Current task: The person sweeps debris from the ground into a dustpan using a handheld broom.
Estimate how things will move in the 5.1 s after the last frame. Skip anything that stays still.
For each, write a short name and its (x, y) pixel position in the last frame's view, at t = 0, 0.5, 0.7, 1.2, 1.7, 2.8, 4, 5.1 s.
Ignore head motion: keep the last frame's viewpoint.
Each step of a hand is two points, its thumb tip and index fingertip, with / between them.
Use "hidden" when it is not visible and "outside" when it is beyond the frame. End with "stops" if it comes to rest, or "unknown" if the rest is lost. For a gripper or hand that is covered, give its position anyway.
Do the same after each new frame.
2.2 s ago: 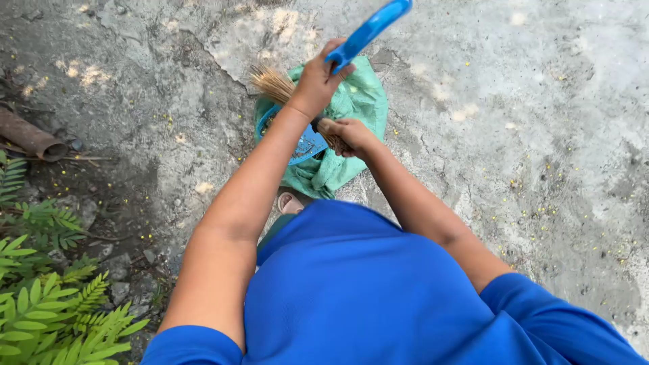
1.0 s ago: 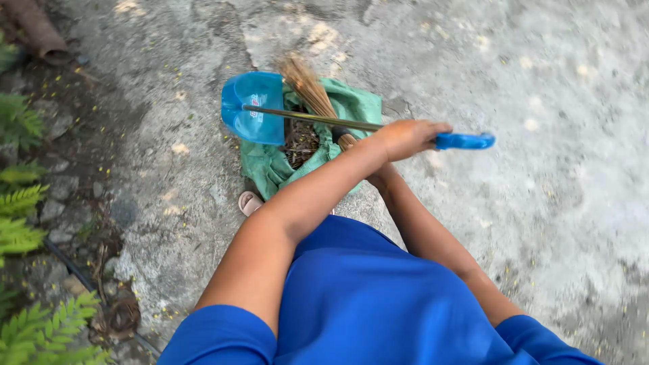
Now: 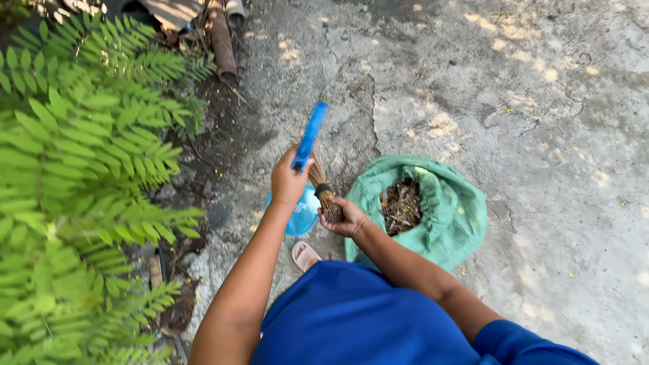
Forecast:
blue long-handled dustpan: (302, 208) (292, 135) (293, 100) (283, 44) (268, 47) (248, 36) outside outside
handheld stick broom: (320, 185) (324, 128) (330, 110) (326, 72) (315, 48) (265, 27) outside outside
left hand: (316, 161)/(304, 149) (288, 101)/(278, 104) (287, 74)/(281, 77) (274, 39)/(267, 30) (271, 41)/(265, 33) (243, 8)/(233, 4) outside outside
right hand: (330, 198)/(322, 201) (331, 157)/(327, 160) (338, 135)/(335, 139) (332, 88)/(333, 94) (310, 68)/(317, 70) (279, 32)/(282, 43) outside outside

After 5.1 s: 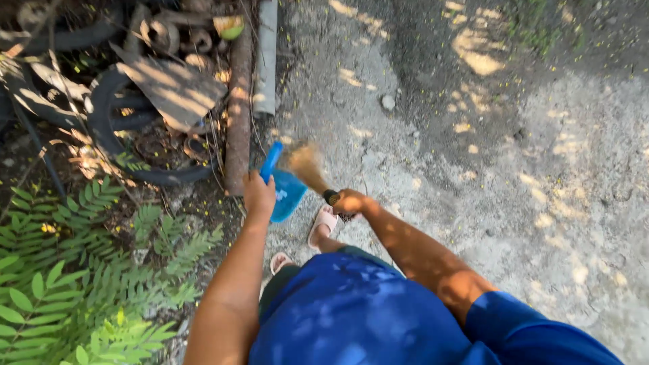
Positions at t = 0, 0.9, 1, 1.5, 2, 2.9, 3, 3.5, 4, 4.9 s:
blue long-handled dustpan: (283, 191) (318, 163) (322, 160) (332, 91) (320, 80) (321, 54) (325, 50) (313, 45) (315, 48) (318, 22)
handheld stick broom: (317, 182) (348, 167) (354, 162) (386, 108) (385, 84) (363, 44) (365, 29) (349, 4) (351, 7) (341, 18)
left hand: (271, 177)/(260, 175) (311, 147)/(301, 141) (317, 138)/(307, 134) (320, 98)/(308, 88) (315, 58)/(306, 48) (320, 27)/(310, 19) (321, 27)/(310, 21) (300, 32)/(287, 31) (303, 27)/(288, 23) (309, 28)/(296, 27)
right hand: (335, 211)/(339, 211) (369, 182)/(372, 188) (381, 178)/(380, 183) (391, 150)/(391, 146) (386, 115)/(389, 115) (396, 49)/(390, 55) (394, 37)/(390, 40) (355, 31)/(357, 32) (382, 10)/(378, 12) (356, 28)/(352, 36)

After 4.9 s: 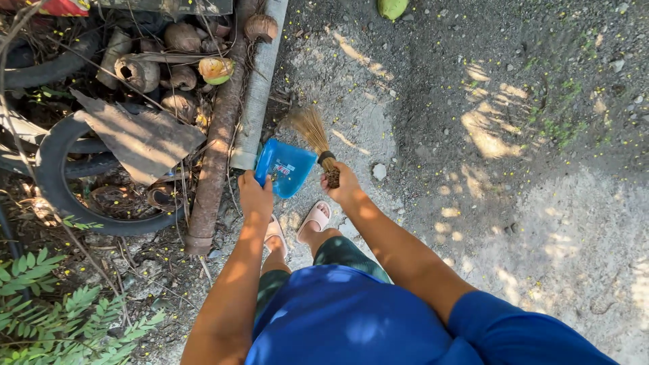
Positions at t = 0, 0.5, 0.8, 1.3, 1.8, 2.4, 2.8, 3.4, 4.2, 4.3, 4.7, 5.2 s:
blue long-handled dustpan: (282, 168) (287, 168) (287, 166) (301, 158) (308, 130) (295, 107) (300, 96) (335, 59) (343, 6) outside outside outside
handheld stick broom: (319, 145) (311, 146) (304, 143) (346, 140) (361, 133) (315, 97) (339, 94) (392, 82) (365, 63) (359, 53) (344, 47) outside
left hand: (269, 176)/(254, 173) (273, 175)/(258, 170) (276, 171)/(261, 167) (284, 162)/(271, 160) (295, 137)/(283, 130) (283, 109)/(273, 97) (286, 90)/(277, 83) (329, 46)/(326, 29) outside outside outside outside
right hand: (334, 161)/(328, 167) (327, 156)/(321, 160) (318, 164)/(311, 169) (362, 162)/(353, 165) (373, 159)/(368, 160) (333, 117)/(326, 120) (351, 118)/(344, 123) (387, 102)/(387, 105) (349, 69)/(343, 77) (342, 60)/(338, 67) (328, 37)/(322, 42) (335, 4)/(331, 13)

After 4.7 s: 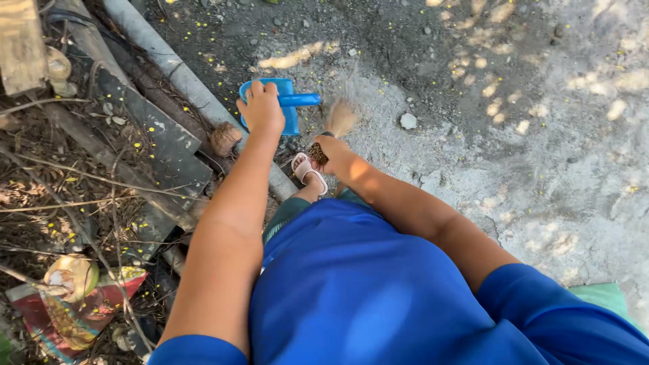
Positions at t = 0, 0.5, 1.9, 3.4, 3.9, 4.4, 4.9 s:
blue long-handled dustpan: (282, 104) (278, 106) (295, 104) (307, 127) (286, 116) (269, 92) (261, 75)
handheld stick broom: (334, 128) (313, 110) (340, 54) (322, 95) (277, 51) (272, 54) (256, 7)
left hand: (273, 103)/(273, 91) (263, 92)/(250, 76) (273, 96)/(252, 100) (307, 126)/(298, 136) (283, 115)/(278, 125) (268, 88)/(260, 103) (272, 73)/(265, 87)
right hand: (316, 136)/(315, 144) (312, 129)/(313, 135) (358, 79)/(367, 81) (355, 97)/(360, 91) (317, 47)/(311, 40) (294, 42)/(287, 35) (296, 9)/(289, 1)

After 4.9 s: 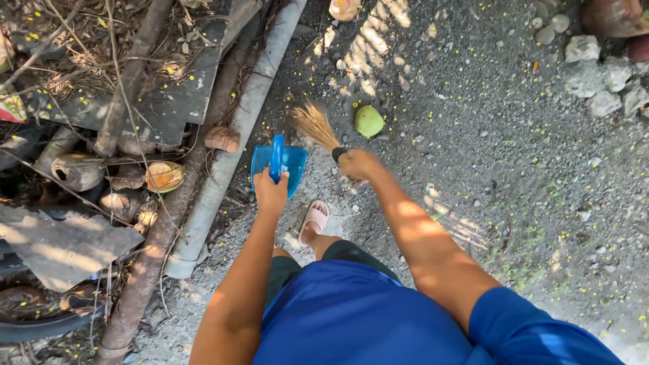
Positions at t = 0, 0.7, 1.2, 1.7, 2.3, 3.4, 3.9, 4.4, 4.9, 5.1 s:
blue long-handled dustpan: (281, 165) (321, 147) (329, 146) (313, 80) (298, 78) (335, 123) (354, 193) (344, 200) (348, 197) (348, 195)
handheld stick broom: (329, 141) (355, 141) (381, 131) (377, 90) (334, 84) (392, 151) (373, 269) (336, 231) (341, 231) (332, 224)
left hand: (287, 174)/(274, 172) (316, 153)/(302, 144) (322, 132)/(310, 124) (303, 73)/(295, 63) (309, 55)/(303, 40) (340, 105)/(347, 92) (354, 182)/(366, 174) (367, 195)/(377, 189) (354, 187)/(366, 180) (350, 181)/(361, 174)
right hand: (343, 172)/(347, 163) (359, 173)/(364, 176) (399, 167)/(401, 162) (369, 122)/(373, 124) (346, 111)/(352, 111) (372, 185)/(373, 187) (337, 262)/(338, 268) (317, 255)/(317, 252) (311, 245)/(314, 245) (317, 254)/(318, 252)

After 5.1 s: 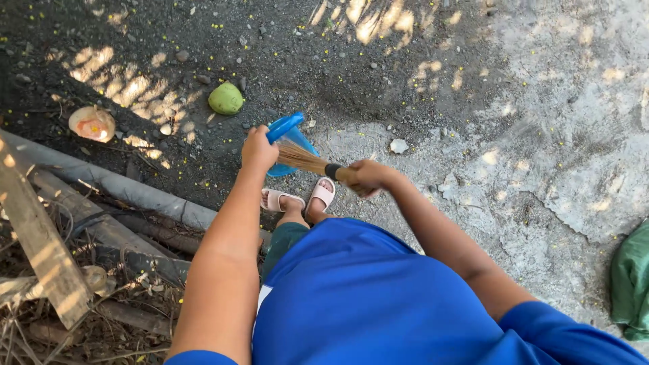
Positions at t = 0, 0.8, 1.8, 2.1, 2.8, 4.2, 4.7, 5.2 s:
blue long-handled dustpan: (289, 145) (257, 173) (300, 125) (304, 115) (269, 49) (411, 85) (436, 107) (450, 99)
handheld stick broom: (316, 165) (288, 152) (330, 129) (320, 127) (323, 21) (432, 127) (459, 137) (465, 128)
left hand: (274, 143)/(267, 131) (235, 165)/(223, 159) (281, 119)/(269, 110) (291, 105)/(279, 94) (246, 29)/(237, 22) (402, 69)/(401, 58) (435, 87)/(436, 76) (457, 70)/(456, 59)
right hand: (344, 182)/(344, 178) (325, 157)/(327, 155) (350, 152)/(347, 159) (330, 154)/(325, 167) (314, 63)/(320, 66) (400, 161)/(406, 160) (450, 179)/(449, 176) (462, 180)/(462, 170)

